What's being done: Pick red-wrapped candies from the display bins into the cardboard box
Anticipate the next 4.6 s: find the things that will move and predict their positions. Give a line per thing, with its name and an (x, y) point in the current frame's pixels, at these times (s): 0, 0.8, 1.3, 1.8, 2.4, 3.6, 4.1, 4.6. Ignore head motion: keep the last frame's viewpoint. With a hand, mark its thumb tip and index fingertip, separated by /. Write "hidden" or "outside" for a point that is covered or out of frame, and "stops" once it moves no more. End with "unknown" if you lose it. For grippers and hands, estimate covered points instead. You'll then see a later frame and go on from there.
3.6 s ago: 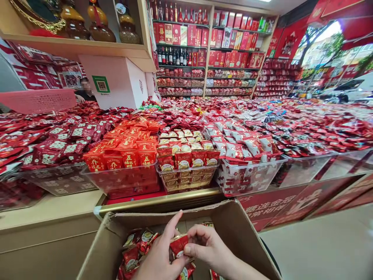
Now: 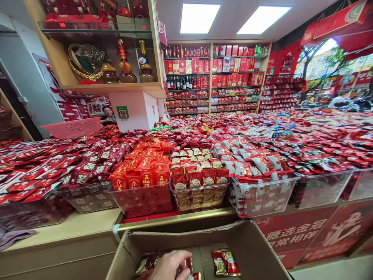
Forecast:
red and gold wrapped candy: hidden hidden (199, 239) (196, 241) (197, 248) (207, 269) (212, 150) (200, 159)

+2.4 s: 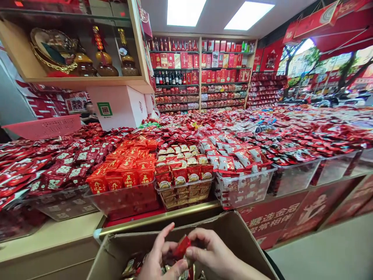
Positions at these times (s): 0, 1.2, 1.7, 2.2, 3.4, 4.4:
red and gold wrapped candy: (182, 247) (192, 267) (195, 149) (186, 158) hidden hidden
left hand: (184, 261)/(176, 227) outside/(190, 239) (171, 163)/(172, 155) (174, 166)/(176, 165) (163, 195)/(170, 183) (172, 243)/(178, 235)
right hand: (186, 256)/(186, 253) (189, 275)/(187, 267) (199, 151)/(198, 150) (190, 157)/(189, 159) (197, 199)/(190, 204) outside/(186, 279)

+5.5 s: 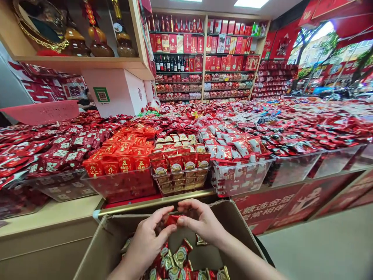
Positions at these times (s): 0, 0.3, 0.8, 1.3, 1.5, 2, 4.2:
red and gold wrapped candy: (173, 220) (177, 221) (192, 171) (194, 139) (196, 138) (196, 147) hidden
left hand: (175, 224)/(174, 209) (181, 228)/(175, 205) (166, 222)/(165, 202) (169, 228)/(171, 208) (170, 228)/(171, 209) (171, 234)/(177, 214) unknown
right hand: (178, 222)/(178, 213) (180, 218)/(179, 218) (195, 169)/(194, 168) (198, 139)/(197, 139) (199, 137)/(198, 137) (197, 149)/(195, 150) (163, 153)/(164, 152)

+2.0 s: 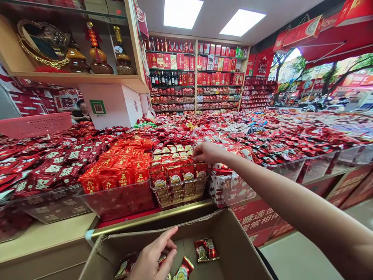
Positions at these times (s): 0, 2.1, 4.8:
right hand: (196, 160)/(194, 161) (164, 165)/(165, 164) unknown

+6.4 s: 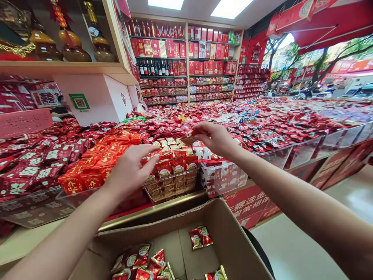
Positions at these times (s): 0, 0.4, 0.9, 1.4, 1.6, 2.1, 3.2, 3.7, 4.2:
red and gold wrapped candy: (196, 239) (196, 239) (196, 239) (196, 239) (196, 239) (196, 239) (196, 239) (189, 240) (181, 242)
left hand: (159, 160)/(161, 152) (182, 149)/(176, 151) (176, 151)/(174, 155) (177, 151)/(174, 156) (178, 151)/(173, 156) (178, 151)/(174, 157) (204, 193)/(210, 187) unknown
right hand: (197, 137)/(192, 133) (191, 144)/(187, 140) (188, 146)/(183, 142) (191, 152)/(185, 149) (190, 151)/(185, 149) (190, 152)/(186, 150) (208, 164)/(205, 159) (190, 254)/(183, 246) (176, 256)/(182, 248)

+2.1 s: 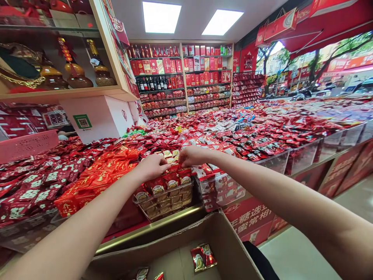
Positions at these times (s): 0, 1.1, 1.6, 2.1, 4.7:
red and gold wrapped candy: (198, 259) (198, 259) (189, 261) (179, 264) hidden
left hand: (171, 166)/(168, 172) (194, 210)/(201, 204) unknown
right hand: (184, 166)/(180, 164) (198, 179)/(196, 174) (192, 277)/(185, 268) outside/(181, 271) (151, 159)/(152, 161)

